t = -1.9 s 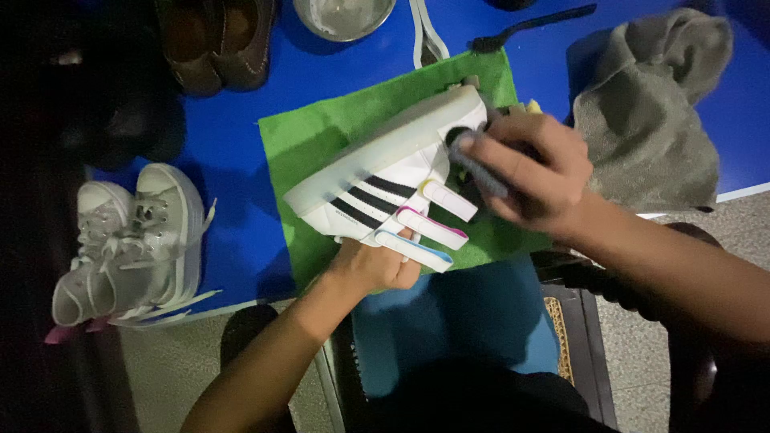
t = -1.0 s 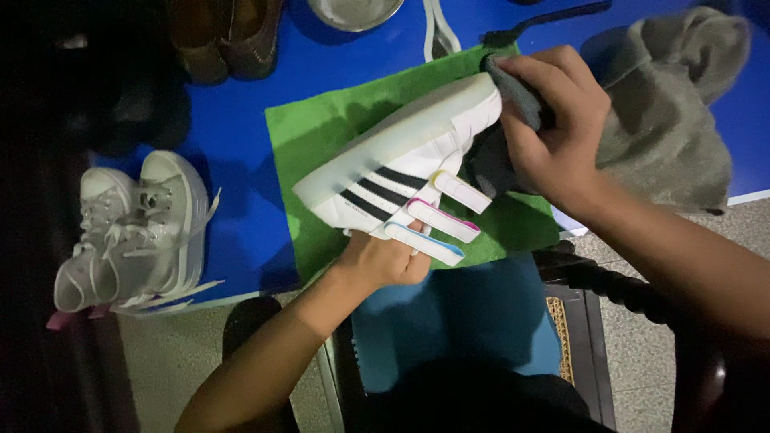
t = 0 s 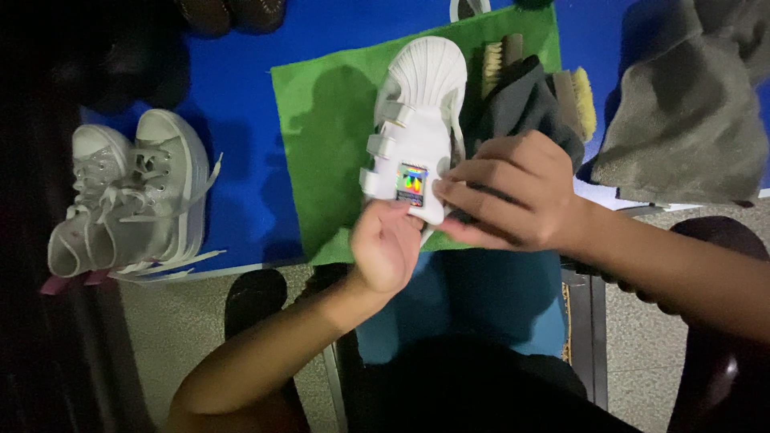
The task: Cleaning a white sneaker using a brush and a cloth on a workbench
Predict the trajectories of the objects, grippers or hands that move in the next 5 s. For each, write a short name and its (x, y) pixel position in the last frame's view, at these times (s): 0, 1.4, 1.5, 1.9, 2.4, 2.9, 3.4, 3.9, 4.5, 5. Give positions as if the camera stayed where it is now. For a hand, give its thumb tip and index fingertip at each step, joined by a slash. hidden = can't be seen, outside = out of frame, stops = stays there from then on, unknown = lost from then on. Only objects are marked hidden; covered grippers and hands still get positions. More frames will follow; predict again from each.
white sneaker with black stripes and straps: (417, 135) (436, 159) (432, 159) (433, 160) (435, 166) (462, 210) (462, 210) (462, 210) (462, 210) (449, 208)
gray and yellow cloth with black trim: (527, 111) (527, 111) (527, 111) (527, 111) (527, 111) (527, 111) (529, 212) (418, 157) (340, 127) (351, 135)
left hand: (404, 205)/(408, 151) (410, 151)/(443, 100) (433, 127)/(420, 80) (401, 108)/(400, 91) (400, 120)/(394, 66) (405, 142)/(398, 58) (498, 227)/(488, 129) (423, 38)/(371, 32) (375, 138)/(349, 121) (346, 117)/(357, 131)
right hand: (440, 222)/(439, 188) (502, 63)/(501, 82) (503, 62)/(494, 80) (502, 64)/(496, 86) (545, 50)/(530, 62) (535, 123)/(526, 56) (558, 185)/(549, 172) (592, 43)/(605, 40) (479, 126)/(476, 110) (444, 221)/(444, 167)

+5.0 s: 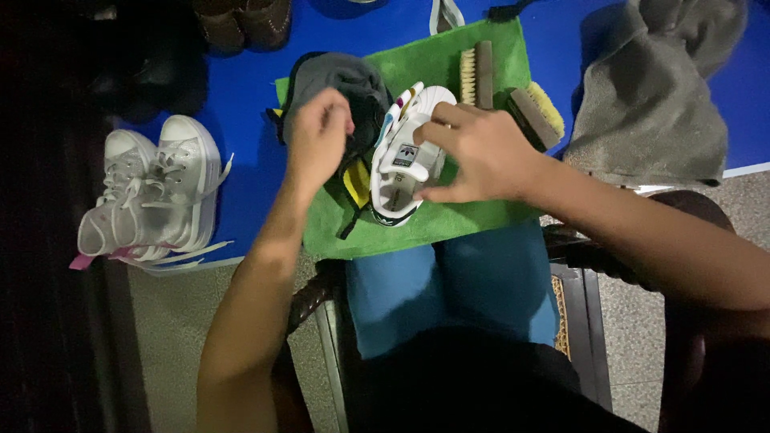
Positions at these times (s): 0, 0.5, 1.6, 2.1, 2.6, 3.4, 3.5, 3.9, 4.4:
white sneaker with black stripes and straps: (409, 154) (423, 144) (426, 153) (425, 140) (419, 131) (414, 139) (412, 140) (398, 149) (402, 150)
gray and yellow cloth with black trim: (343, 126) (338, 117) (344, 133) (347, 133) (338, 129) (336, 135) (336, 135) (354, 160) (360, 161)
long wooden brush with pale bristles: (476, 76) (476, 76) (476, 76) (476, 76) (476, 76) (476, 76) (476, 76) (478, 79) (459, 56)
left hand: (338, 111)/(348, 123) (371, 135)/(373, 130) (409, 104)/(402, 81) (389, 99)/(388, 74) (398, 93)/(408, 58) (402, 112)/(411, 91) (410, 96)/(407, 94) (382, 99)/(389, 92) (399, 85)/(410, 82)
right hand: (424, 196)/(422, 147) (426, 174)/(435, 156) (435, 156)/(435, 144) (469, 52)/(476, 77) (468, 47)/(470, 77) (448, 71)/(443, 87) (448, 64)/(452, 91) (488, 125)/(468, 42) (456, 106)/(483, 48)

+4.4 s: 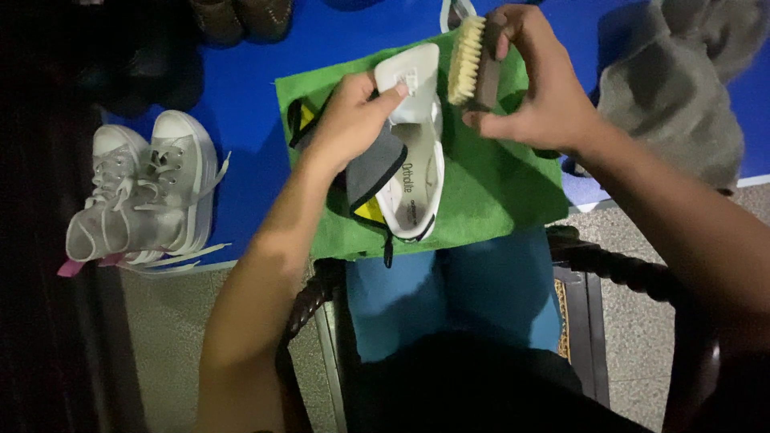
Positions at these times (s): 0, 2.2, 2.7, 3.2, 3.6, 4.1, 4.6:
white sneaker with black stripes and straps: (413, 162) (414, 152) (416, 159) (422, 160) (424, 168) stops
gray and yellow cloth with black trim: (363, 166) (356, 167) (358, 172) (361, 174) (360, 173) (344, 169) (350, 168)
long wooden brush with pale bristles: (476, 63) hidden outside outside (409, 76) stops
left hand: (406, 88)/(417, 84) (389, 92)/(394, 98) (391, 100)/(399, 96) (397, 101)/(404, 93) (392, 109)/(403, 97) (392, 116)/(397, 65) (396, 116)/(403, 67)

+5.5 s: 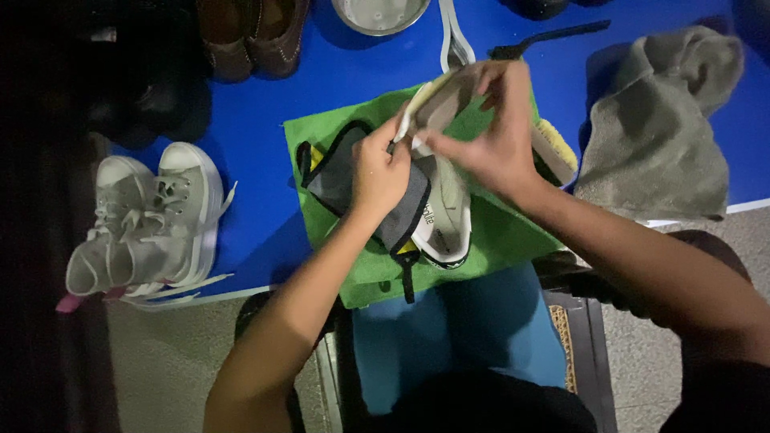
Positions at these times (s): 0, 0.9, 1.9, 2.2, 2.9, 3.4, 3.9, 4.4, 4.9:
long wooden brush with pale bristles: (443, 101) (412, 122) (420, 110) (433, 106) (420, 116) (425, 110) (420, 118) (425, 114) (417, 119)
left hand: (403, 141)/(410, 102) (406, 149)/(412, 118) (411, 146)/(416, 127) (400, 141)/(413, 109) (415, 147)/(414, 113) (419, 147)/(411, 106) (409, 147)/(413, 110) (401, 150)/(408, 108) (404, 144)/(409, 106)
right hand: (413, 141)/(472, 101) (405, 157)/(453, 114) (409, 155)/(455, 107) (418, 151)/(467, 109) (409, 167)/(460, 123) (408, 154)/(462, 112) (408, 162)/(458, 119) (412, 159)/(461, 116) (413, 159)/(460, 106)

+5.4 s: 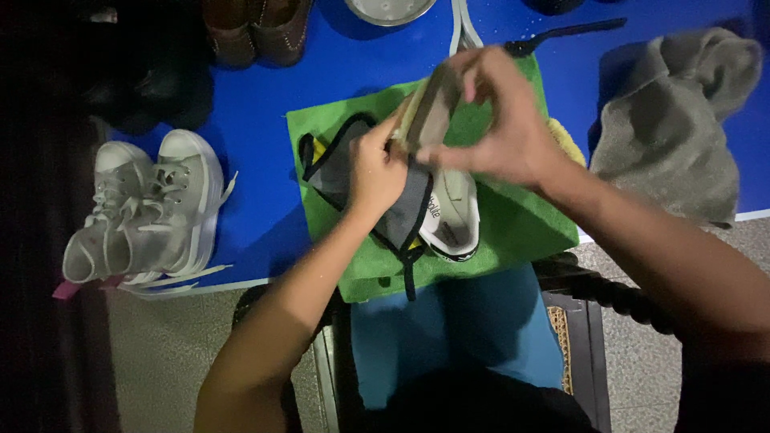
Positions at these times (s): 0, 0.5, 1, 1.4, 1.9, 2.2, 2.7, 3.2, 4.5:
long wooden brush with pale bristles: (428, 111) (428, 111) (434, 113) (440, 100) (435, 109) stops
left hand: (401, 143)/(414, 102) (410, 146)/(413, 99) (400, 139)/(410, 102) (401, 141)/(410, 101) (405, 145)/(416, 107) (408, 145)/(416, 116) (379, 122)/(412, 121) (368, 124)/(402, 110) (398, 112)/(406, 128)
right hand: (424, 151)/(472, 101) (423, 160)/(469, 104) (422, 166)/(467, 114) (425, 146)/(482, 106) (421, 150)/(474, 114) (419, 153)/(470, 105) (423, 161)/(459, 120) (414, 151)/(465, 110) (427, 162)/(449, 120)

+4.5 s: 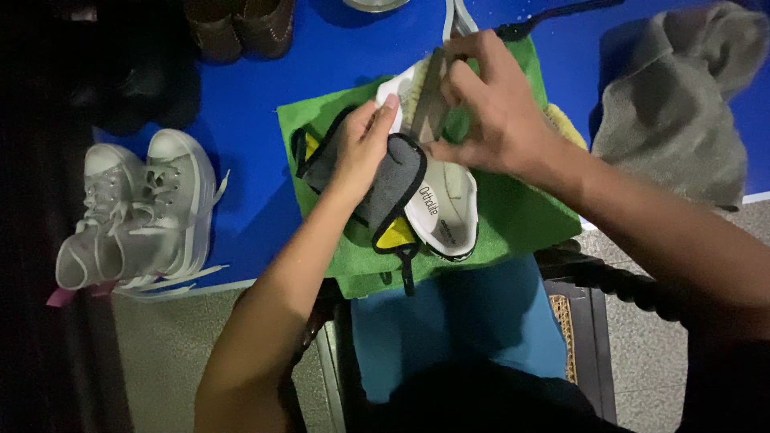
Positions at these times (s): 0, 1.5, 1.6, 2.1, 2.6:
long wooden brush with pale bristles: (427, 97) (430, 86) (410, 125) (408, 119) (417, 106)
right hand: (423, 155)/(445, 109) (418, 148)/(451, 100) (413, 176)/(437, 125) (410, 157)/(440, 117) (411, 147)/(451, 107)

